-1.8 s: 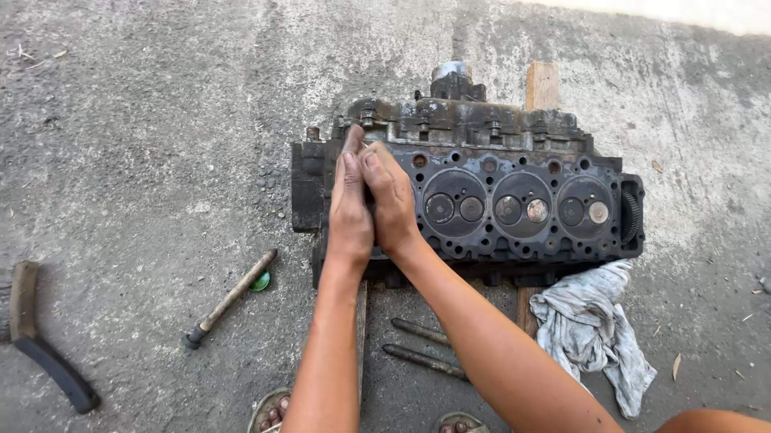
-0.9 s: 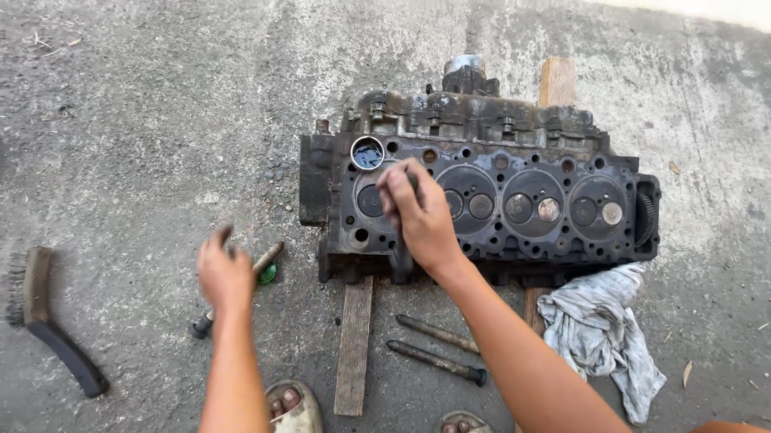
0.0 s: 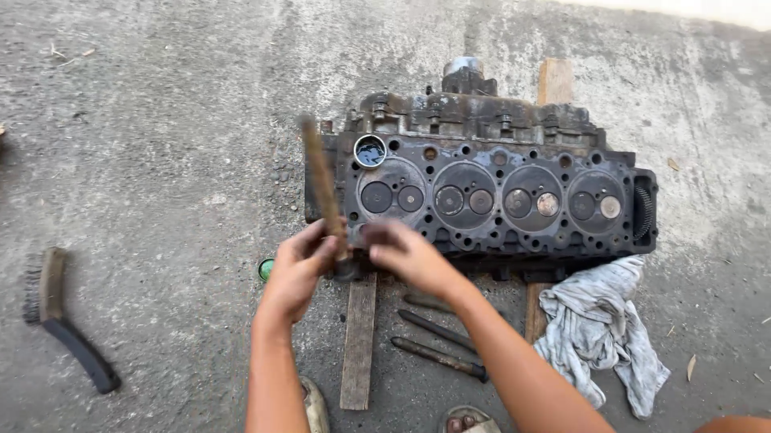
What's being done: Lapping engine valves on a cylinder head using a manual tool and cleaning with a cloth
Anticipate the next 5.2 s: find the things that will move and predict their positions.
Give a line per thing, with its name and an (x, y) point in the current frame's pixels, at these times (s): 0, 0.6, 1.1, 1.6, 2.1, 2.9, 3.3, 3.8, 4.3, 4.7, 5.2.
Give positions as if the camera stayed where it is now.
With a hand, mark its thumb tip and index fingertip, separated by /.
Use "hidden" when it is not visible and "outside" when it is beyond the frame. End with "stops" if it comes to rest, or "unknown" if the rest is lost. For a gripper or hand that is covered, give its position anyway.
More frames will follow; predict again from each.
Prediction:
wooden valve lapping stick with suction cup: (324, 192) (388, 160) (385, 159) (387, 153) (390, 152) (393, 149) (403, 151) (370, 147) (400, 148) (398, 151) (395, 155)
left hand: (338, 238)/(339, 219) (361, 232)/(339, 195) (362, 230)/(340, 192) (354, 148)/(365, 130) (411, 141)/(423, 164) (352, 106)/(360, 66) (392, 133)/(392, 101) (351, 105)/(358, 74) (387, 133)/(399, 100) (384, 121)/(372, 85) (387, 212)/(377, 183)
right hand: (371, 256)/(365, 237) (383, 149)/(398, 190) (386, 142)/(394, 186) (372, 151)/(381, 190) (379, 152)/(369, 154) (395, 126)/(390, 86) (410, 112)/(405, 76) (386, 139)/(381, 110) (404, 82)/(393, 63) (385, 124)/(371, 109) (373, 130)/(381, 165)

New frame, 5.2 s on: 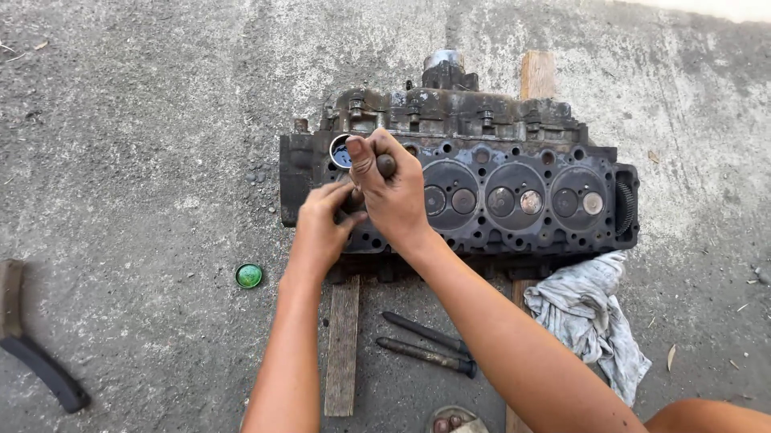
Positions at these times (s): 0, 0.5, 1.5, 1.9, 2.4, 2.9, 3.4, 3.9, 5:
wooden valve lapping stick with suction cup: (373, 178) (365, 186) (357, 185) (352, 184) (368, 170) (370, 189) (384, 189) (376, 190) (369, 181)
left hand: (367, 219)/(356, 189) (350, 209)/(354, 196) (323, 172)/(321, 142) (313, 118)/(333, 83) (351, 121)/(353, 79) (309, 156)/(314, 128) (336, 164)/(352, 130) (349, 147)/(349, 104) (365, 225)/(349, 189)
right hand: (350, 139)/(359, 175) (331, 154)/(346, 187) (303, 120)/(309, 141) (349, 152)/(344, 105) (358, 124)/(340, 105) (345, 167)/(349, 204) (384, 144)/(379, 192) (372, 165)/(347, 136) (339, 154)/(347, 173)

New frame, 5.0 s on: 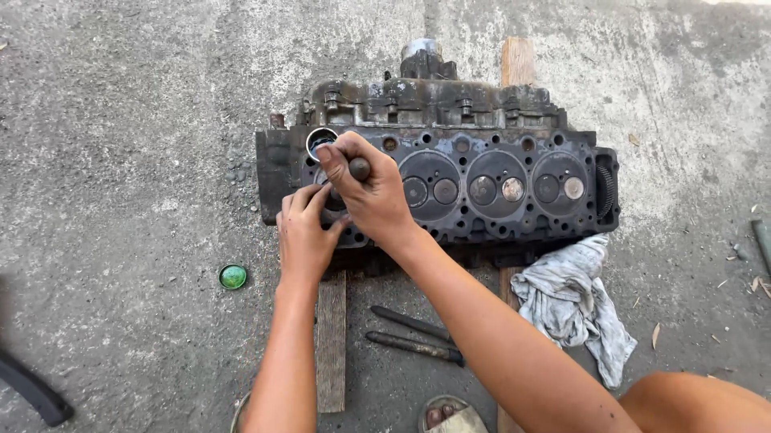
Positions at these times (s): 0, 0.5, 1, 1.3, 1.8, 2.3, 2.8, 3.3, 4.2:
wooden valve lapping stick with suction cup: (351, 178) (340, 181) (329, 203) (336, 198) (347, 189) (337, 204) (335, 192) (328, 188) (318, 182)
left hand: (351, 223)/(333, 187) (337, 212)/(328, 196) (339, 215)/(332, 198) (334, 216)/(331, 204) (341, 213)/(330, 192) (336, 223)/(332, 203) (294, 161)/(307, 125) (277, 137)/(287, 96) (284, 118)/(293, 78)
right hand: (315, 152)/(325, 171) (297, 176)/(303, 173) (343, 180)/(342, 173) (329, 177)/(331, 180) (360, 177)/(374, 170) (340, 204)/(339, 227) (325, 175)/(316, 199) (319, 148)/(310, 103) (324, 158)/(310, 122)

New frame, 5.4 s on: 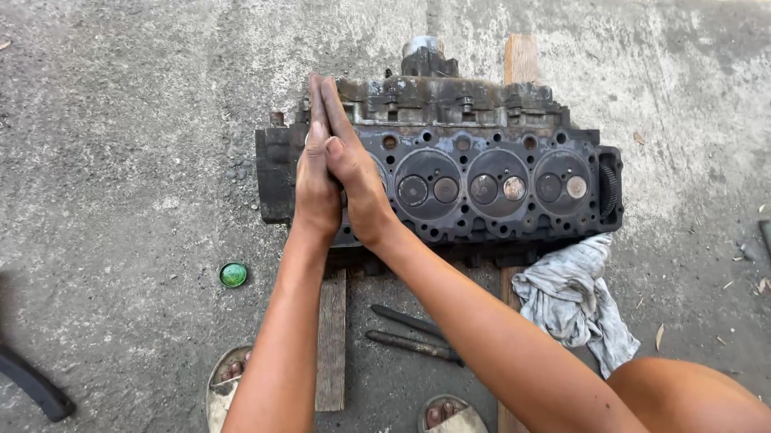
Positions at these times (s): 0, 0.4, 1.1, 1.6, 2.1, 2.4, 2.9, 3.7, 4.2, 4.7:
wooden valve lapping stick with suction cup: hidden hidden hidden (338, 194) (349, 182) (333, 179) (322, 176) (353, 174) (347, 167) (337, 165)
left hand: (324, 126)/(319, 85) (333, 143)/(323, 98) (327, 203)/(331, 199) (342, 207)/(338, 193) (307, 153)/(314, 124) (296, 135)/(301, 102) (307, 129)/(308, 94) (310, 141)/(314, 109) (331, 141)/(333, 109) (330, 135)/(328, 103)
right hand: (330, 147)/(324, 84) (343, 164)/(319, 94) (321, 191)/(273, 174) (358, 153)/(361, 195) (363, 141)/(350, 187) (333, 150)/(321, 109) (340, 171)/(325, 132) (364, 131)/(347, 98) (357, 124)/(343, 92) (351, 127)/(338, 100)

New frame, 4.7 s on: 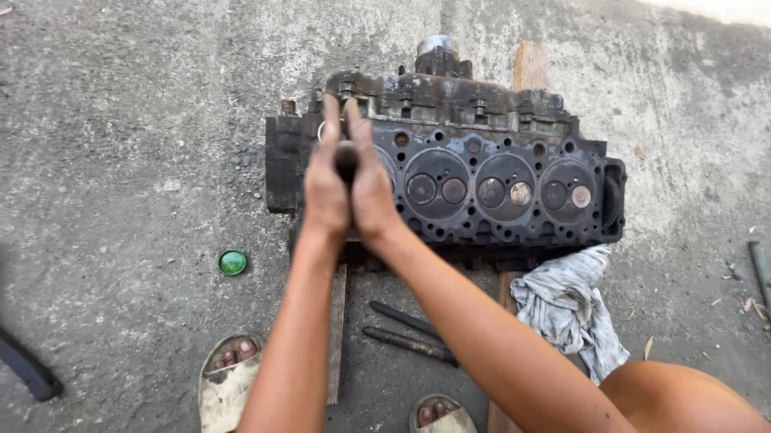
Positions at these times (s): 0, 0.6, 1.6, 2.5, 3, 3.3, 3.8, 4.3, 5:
wooden valve lapping stick with suction cup: (346, 161) (338, 159) (351, 169) (357, 168) (352, 167) (371, 164) (326, 160) (349, 160) (366, 179)
left hand: (341, 130)/(339, 99) (324, 115)/(327, 87) (333, 132)/(353, 104) (315, 138)/(317, 104) (341, 148)/(343, 119) (352, 149)/(353, 122) (309, 121)/(310, 89) (338, 140)/(342, 105) (357, 197)/(351, 193)
right hand: (362, 124)/(348, 96) (353, 133)/(338, 108) (370, 127)/(359, 98) (368, 123)/(349, 97) (364, 126)/(348, 102) (382, 117)/(367, 95) (339, 141)/(329, 113) (380, 127)/(359, 106) (396, 122)/(340, 183)

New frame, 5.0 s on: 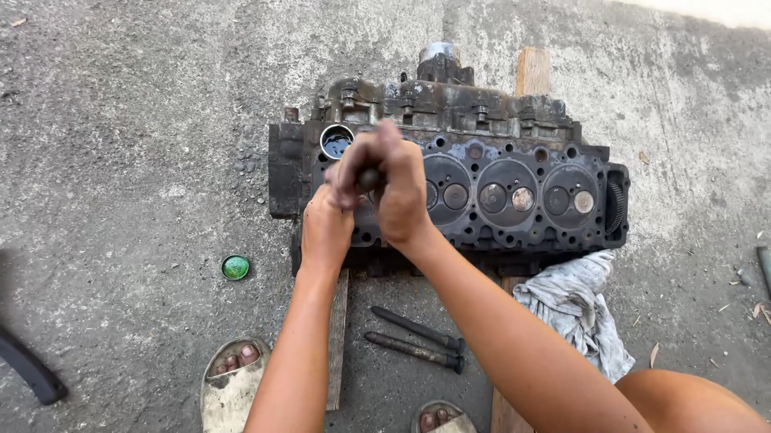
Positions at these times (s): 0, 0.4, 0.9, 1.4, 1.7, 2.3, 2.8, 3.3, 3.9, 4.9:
wooden valve lapping stick with suction cup: (366, 182) (353, 188) (356, 186) (369, 183) (363, 184) (370, 181) (359, 178) (337, 167) (344, 153) (349, 193)
left hand: (358, 199)/(353, 196) (353, 204)/(351, 194) (343, 200)/(355, 189) (337, 199)/(350, 195) (336, 197)/(351, 190) (337, 201)/(350, 188) (326, 172)/(329, 145) (311, 116)/(313, 71) (325, 107)/(338, 72) (355, 218)/(342, 194)
right hand: (395, 125)/(340, 185) (387, 99)/(356, 167) (418, 128)/(366, 172) (355, 135)/(376, 183) (384, 123)/(386, 178) (410, 134)/(388, 177) (364, 137)/(348, 186) (347, 147)/(341, 108) (392, 103)/(379, 77) (360, 160)/(341, 190)

